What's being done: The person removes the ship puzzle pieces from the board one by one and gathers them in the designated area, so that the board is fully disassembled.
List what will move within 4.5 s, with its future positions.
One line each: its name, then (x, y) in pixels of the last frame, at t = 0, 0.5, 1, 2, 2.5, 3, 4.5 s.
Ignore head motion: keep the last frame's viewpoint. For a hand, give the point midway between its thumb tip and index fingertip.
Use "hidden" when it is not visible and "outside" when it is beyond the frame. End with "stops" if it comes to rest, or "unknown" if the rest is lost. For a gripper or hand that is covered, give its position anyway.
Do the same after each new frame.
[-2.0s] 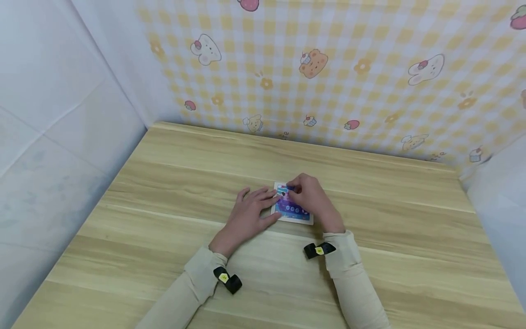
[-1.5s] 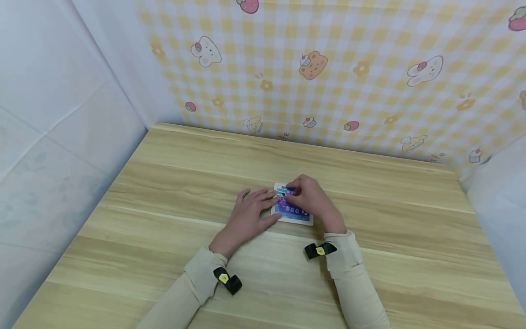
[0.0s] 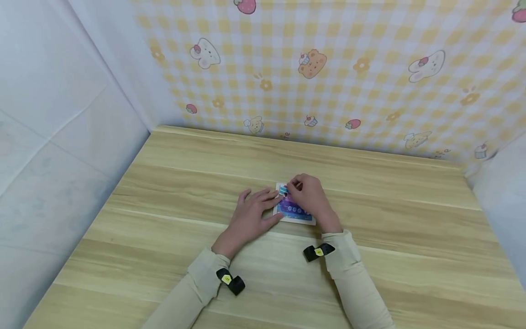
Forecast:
right hand: (285, 186) (283, 190) (286, 189) (287, 188) (284, 189) (286, 188) (284, 203)

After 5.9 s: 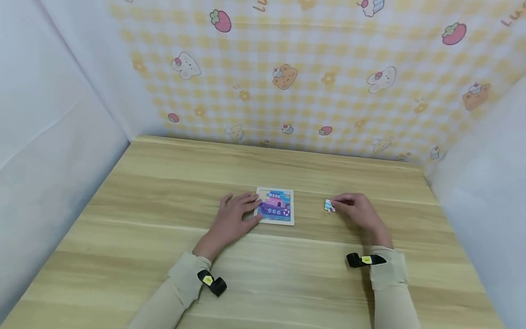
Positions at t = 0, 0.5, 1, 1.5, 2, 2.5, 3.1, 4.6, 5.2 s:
blue puzzle piece with white windows: (275, 195) (275, 195) (275, 195) (275, 194) (274, 194) (273, 194) (280, 182) (345, 206) (347, 208)
right hand: (330, 203) (328, 204) (315, 187) (264, 193) (264, 195) (266, 196) (278, 180) (349, 206) (350, 206)

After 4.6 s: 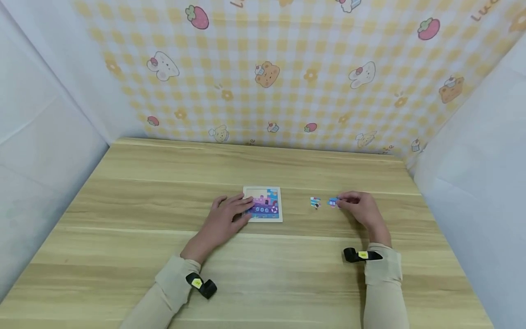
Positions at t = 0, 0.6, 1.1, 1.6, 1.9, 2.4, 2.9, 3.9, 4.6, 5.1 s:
light blue sky corner puzzle piece: (273, 194) (273, 194) (273, 194) (272, 195) (274, 198) (274, 198) (275, 199) (275, 197) (275, 197) (285, 191)
right hand: (337, 202) (339, 201) (337, 193) (273, 198) (264, 201) (265, 202) (265, 203) (266, 203) (273, 201) (285, 191)

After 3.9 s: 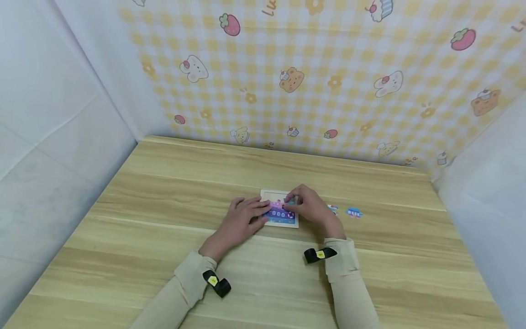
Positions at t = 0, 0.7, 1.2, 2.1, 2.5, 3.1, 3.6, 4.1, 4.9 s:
light blue sky corner puzzle piece: (292, 200) (292, 200) (302, 195) (375, 216) stops
right hand: (282, 205) (289, 204) (302, 195) (376, 213) (376, 212) (386, 196) (366, 186) (288, 193) (261, 207)

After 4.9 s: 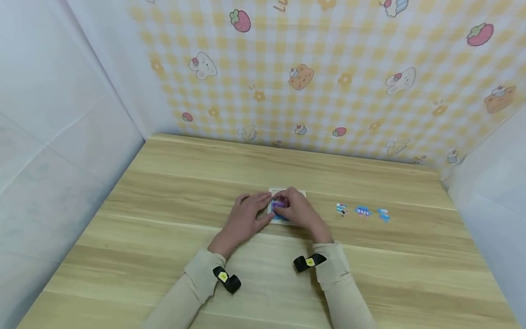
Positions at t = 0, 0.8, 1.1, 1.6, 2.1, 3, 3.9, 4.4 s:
purple ship bow puzzle piece: (278, 205) (285, 193) (334, 199) (344, 224) stops
right hand: (270, 205) (285, 192) (335, 198) (346, 222) (344, 222) (349, 208) (283, 205) (283, 204)

